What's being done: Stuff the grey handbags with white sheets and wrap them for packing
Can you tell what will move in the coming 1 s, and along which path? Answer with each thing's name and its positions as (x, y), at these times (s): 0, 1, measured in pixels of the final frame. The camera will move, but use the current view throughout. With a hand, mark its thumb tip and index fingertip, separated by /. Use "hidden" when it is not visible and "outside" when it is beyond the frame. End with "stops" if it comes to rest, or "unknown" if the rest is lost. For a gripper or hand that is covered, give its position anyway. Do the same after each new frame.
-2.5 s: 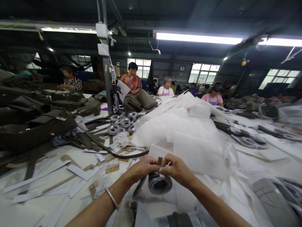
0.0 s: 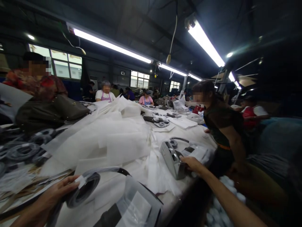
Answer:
right hand: (180, 156)/(183, 163) (104, 191)/(105, 202)

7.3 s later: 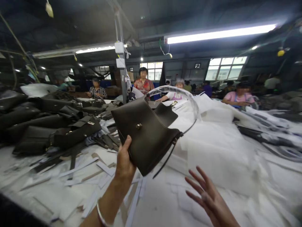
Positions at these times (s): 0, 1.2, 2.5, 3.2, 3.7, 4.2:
grey handbag with wrapped handle: (145, 134) (182, 219) outside outside (178, 218) (179, 214)
left hand: (131, 137)/(133, 134) (158, 217)/(161, 224) outside outside/(178, 207) outside/(187, 224) outside
right hand: (203, 191)/(197, 167) outside outside/(157, 203) outside/(171, 200) (198, 201)/(189, 184) (227, 172)/(224, 173)

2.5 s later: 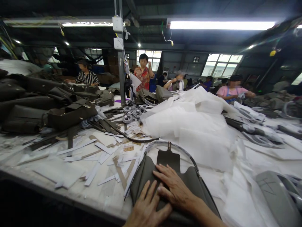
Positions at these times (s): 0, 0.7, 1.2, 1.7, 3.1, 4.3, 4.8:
grey handbag with wrapped handle: (168, 189) (171, 189) (169, 183) (171, 180) (173, 194) (171, 189) (168, 172)
thin white foam sheet: hidden hidden hidden (210, 158) (176, 191) (172, 185) (166, 173)
left hand: (168, 224)/(171, 200) (169, 211)/(170, 175) (169, 194)/(177, 187) (172, 195)/(180, 188) (168, 214)/(173, 191) (165, 197)/(169, 199) unknown
right hand: (157, 190)/(153, 173) (166, 191)/(164, 171) (187, 170)/(180, 158) (212, 150)/(209, 151) outside/(162, 190) (171, 194)/(172, 199) (168, 200)/(173, 200)

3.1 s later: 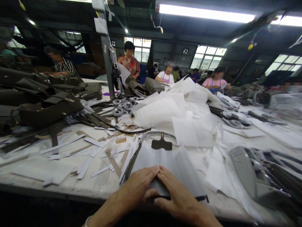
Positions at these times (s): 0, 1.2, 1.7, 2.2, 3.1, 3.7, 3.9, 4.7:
grey handbag with wrapped handle: (163, 173) (162, 170) (159, 156) (157, 161) (162, 170) stops
thin white foam sheet: (166, 170) (163, 166) (157, 157) (155, 161) (165, 170) (162, 175) stops
left hand: (159, 190)/(163, 171) (156, 177)/(160, 178) unknown
right hand: (157, 199)/(153, 172) (162, 174)/(163, 177) (159, 179)/(164, 178) (162, 174)/(160, 169) (163, 159)/(160, 160) (164, 154)/(161, 157) (164, 153)/(163, 157) (166, 148)/(169, 138)

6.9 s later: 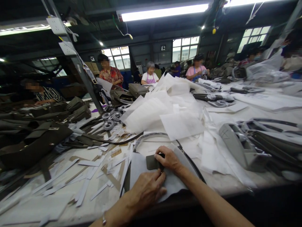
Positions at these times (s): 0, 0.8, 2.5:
grey handbag with wrapped handle: (158, 173) (158, 175) (157, 167)
thin white foam sheet: (159, 177) (157, 177) (153, 171)
left hand: (164, 190)/(165, 179) (167, 197)/(165, 181) (150, 193)/(154, 186)
right hand: (156, 155)/(157, 157) (162, 175)/(160, 182) (163, 174)/(156, 166)

